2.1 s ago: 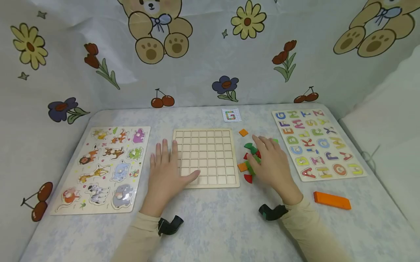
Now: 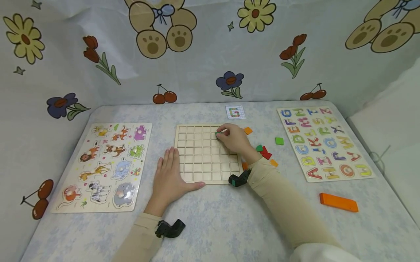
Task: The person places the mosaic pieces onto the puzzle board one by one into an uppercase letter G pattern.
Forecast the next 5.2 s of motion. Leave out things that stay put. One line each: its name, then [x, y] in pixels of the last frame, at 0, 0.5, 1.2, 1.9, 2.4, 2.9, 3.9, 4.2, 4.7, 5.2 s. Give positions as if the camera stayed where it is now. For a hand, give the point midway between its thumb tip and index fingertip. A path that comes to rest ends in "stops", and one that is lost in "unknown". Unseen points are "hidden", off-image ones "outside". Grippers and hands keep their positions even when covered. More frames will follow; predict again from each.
orange square tile: [248, 131] [248, 131] [248, 131] [248, 130] [248, 130] [221, 129] [206, 136] stops
right hand: [219, 134] [215, 134] [214, 137] [248, 128] [249, 131] [221, 131] [210, 140] [229, 139] [274, 137] [282, 142]

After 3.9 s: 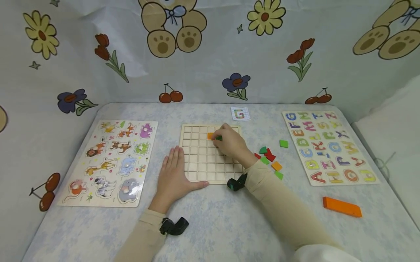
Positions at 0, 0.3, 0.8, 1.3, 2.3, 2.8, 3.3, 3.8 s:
light green square tile: [283, 143] [283, 143] [283, 143] [282, 142] [219, 134] [204, 135] stops
right hand: [215, 140] [234, 140] [279, 139] [286, 144] [221, 134] [205, 134] stops

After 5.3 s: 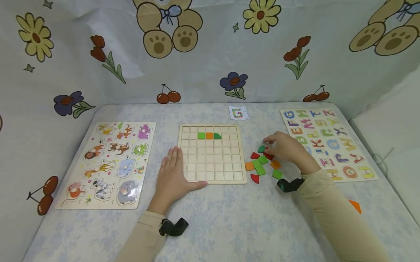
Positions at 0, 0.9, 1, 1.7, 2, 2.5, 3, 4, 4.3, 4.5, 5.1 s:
dark green quarter-circle tile: [261, 149] [245, 141] [235, 138] [194, 134] stops
light green square tile: [263, 160] [263, 160] [263, 160] [263, 160] [263, 160] [263, 160] [263, 160] [264, 159] [262, 155] [257, 148] [217, 138]
right hand: [267, 147] [250, 141] [240, 137] [197, 133] [196, 135] [213, 132] [255, 148] [268, 161] [266, 157] [260, 149] [219, 138]

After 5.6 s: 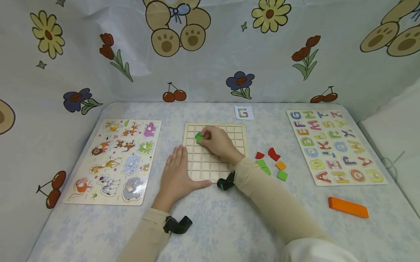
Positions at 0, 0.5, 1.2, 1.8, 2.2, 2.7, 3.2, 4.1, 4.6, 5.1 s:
orange square tile: [254, 167] [254, 167] [254, 167] [255, 167] [255, 157] [216, 147] [198, 146] stops
right hand: [202, 140] [201, 144] [244, 150] [256, 169] [255, 160] [218, 148] [199, 148] [232, 158] [263, 166] [266, 168]

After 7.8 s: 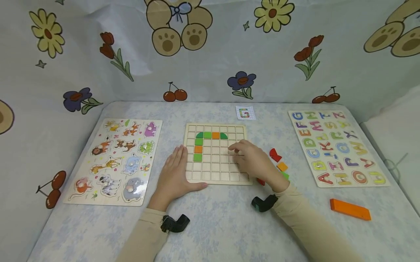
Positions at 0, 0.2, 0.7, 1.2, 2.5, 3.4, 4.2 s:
red quarter-circle tile: [260, 155] [260, 155] [261, 156] [251, 152] [196, 163] [197, 166] [197, 166]
right hand: [233, 155] [252, 151] [263, 159] [252, 154] [194, 165] [212, 170] [270, 177]

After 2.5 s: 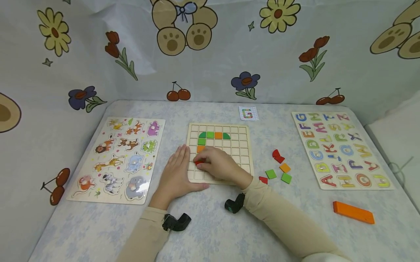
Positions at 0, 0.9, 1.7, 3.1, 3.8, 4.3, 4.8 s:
light green square tile: [271, 174] [271, 174] [272, 175] [209, 164] stops
right hand: [197, 165] [215, 170] [273, 178] [209, 166] [217, 175] [273, 167] [287, 171]

